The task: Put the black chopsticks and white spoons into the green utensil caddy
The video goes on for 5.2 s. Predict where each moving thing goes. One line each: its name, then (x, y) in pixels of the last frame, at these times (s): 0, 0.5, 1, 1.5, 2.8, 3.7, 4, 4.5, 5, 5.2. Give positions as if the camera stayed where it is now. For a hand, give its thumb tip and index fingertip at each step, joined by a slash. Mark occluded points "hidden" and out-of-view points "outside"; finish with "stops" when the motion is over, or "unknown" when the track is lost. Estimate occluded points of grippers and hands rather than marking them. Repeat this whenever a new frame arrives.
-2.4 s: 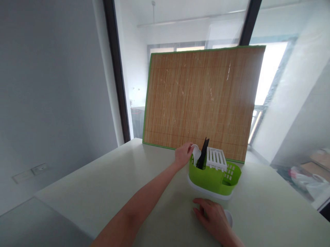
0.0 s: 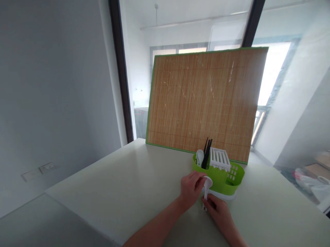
green utensil caddy: (218, 178) (218, 178) (218, 178) (218, 178) (218, 178) (237, 175) (266, 179) (281, 181) stops
white spoon: (207, 190) (199, 152) (200, 156) (201, 159) (200, 158) hidden hidden hidden hidden hidden
left hand: (204, 179)/(206, 177) (194, 144)/(195, 141) (199, 148)/(199, 146) (198, 152)/(197, 153) (191, 193)/(187, 197) stops
right hand: (203, 200)/(207, 208) (203, 201)/(201, 197) (202, 203)/(199, 205) (202, 204)/(199, 206) (222, 190)/(222, 184) (248, 183)/(252, 187) (279, 188)/(282, 189) (304, 198)/(306, 198) (243, 212)/(248, 220) (243, 212)/(248, 220)

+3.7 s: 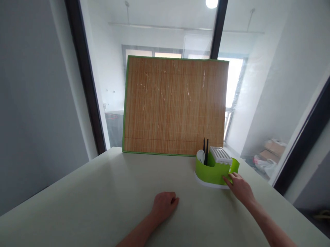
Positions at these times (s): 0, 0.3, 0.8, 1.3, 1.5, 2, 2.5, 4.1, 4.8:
green utensil caddy: (216, 172) (237, 170) (247, 170) (247, 170) (247, 170) (247, 170) (251, 169) (188, 185) (188, 186)
bunch of white spoons: (201, 156) (201, 156) (201, 156) (201, 156) (201, 156) (201, 156) (201, 156) (201, 156) (172, 163)
left hand: (177, 198)/(173, 203) (177, 198)/(173, 203) (177, 197)/(172, 203) (177, 198)/(172, 204) (177, 198)/(173, 203) (188, 185)/(185, 189) (243, 170)/(240, 161) (172, 180)/(167, 177) (177, 165)/(171, 158)
right hand: (225, 177)/(228, 179) (246, 175)/(248, 176) (262, 180)/(263, 179) (223, 204)/(228, 210) (223, 204)/(227, 210) (224, 202)/(225, 208) (224, 202)/(226, 208) (223, 208)/(230, 212) (180, 221)/(184, 226)

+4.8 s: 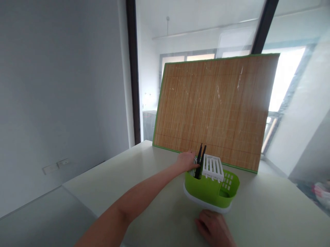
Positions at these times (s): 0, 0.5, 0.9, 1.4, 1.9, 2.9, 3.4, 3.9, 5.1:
bunch of white spoons: (195, 163) (195, 164) (194, 164) (162, 152) (126, 187) (134, 184) stops
bunch of black chopsticks: (200, 162) (200, 162) (200, 162) (200, 162) (200, 162) (200, 162) (201, 162) (197, 162) (161, 136)
left hand: (201, 166)/(195, 158) (198, 166)/(195, 161) (197, 163)/(192, 159) (169, 141)/(166, 139) (145, 173)/(146, 168) (166, 154)/(165, 152) (211, 154)/(206, 152) (204, 152)/(201, 154) (168, 127)/(166, 136)

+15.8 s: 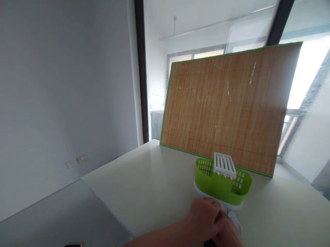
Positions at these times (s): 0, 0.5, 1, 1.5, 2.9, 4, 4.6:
pair of black chopsticks: hidden hidden (178, 223) (162, 200) (207, 204) (211, 159) (211, 159)
left hand: (225, 221)/(220, 216) (204, 246)/(200, 233) (176, 221)/(179, 217) (163, 200)/(166, 201) (208, 208)/(210, 205) (209, 162)/(209, 156) (199, 188)/(198, 188)
right hand: (206, 224)/(203, 217) (207, 220)/(204, 226) (207, 221)/(207, 228) (207, 220)/(207, 226) (201, 222)/(200, 223) (205, 219)/(204, 222) (211, 212)/(208, 215)

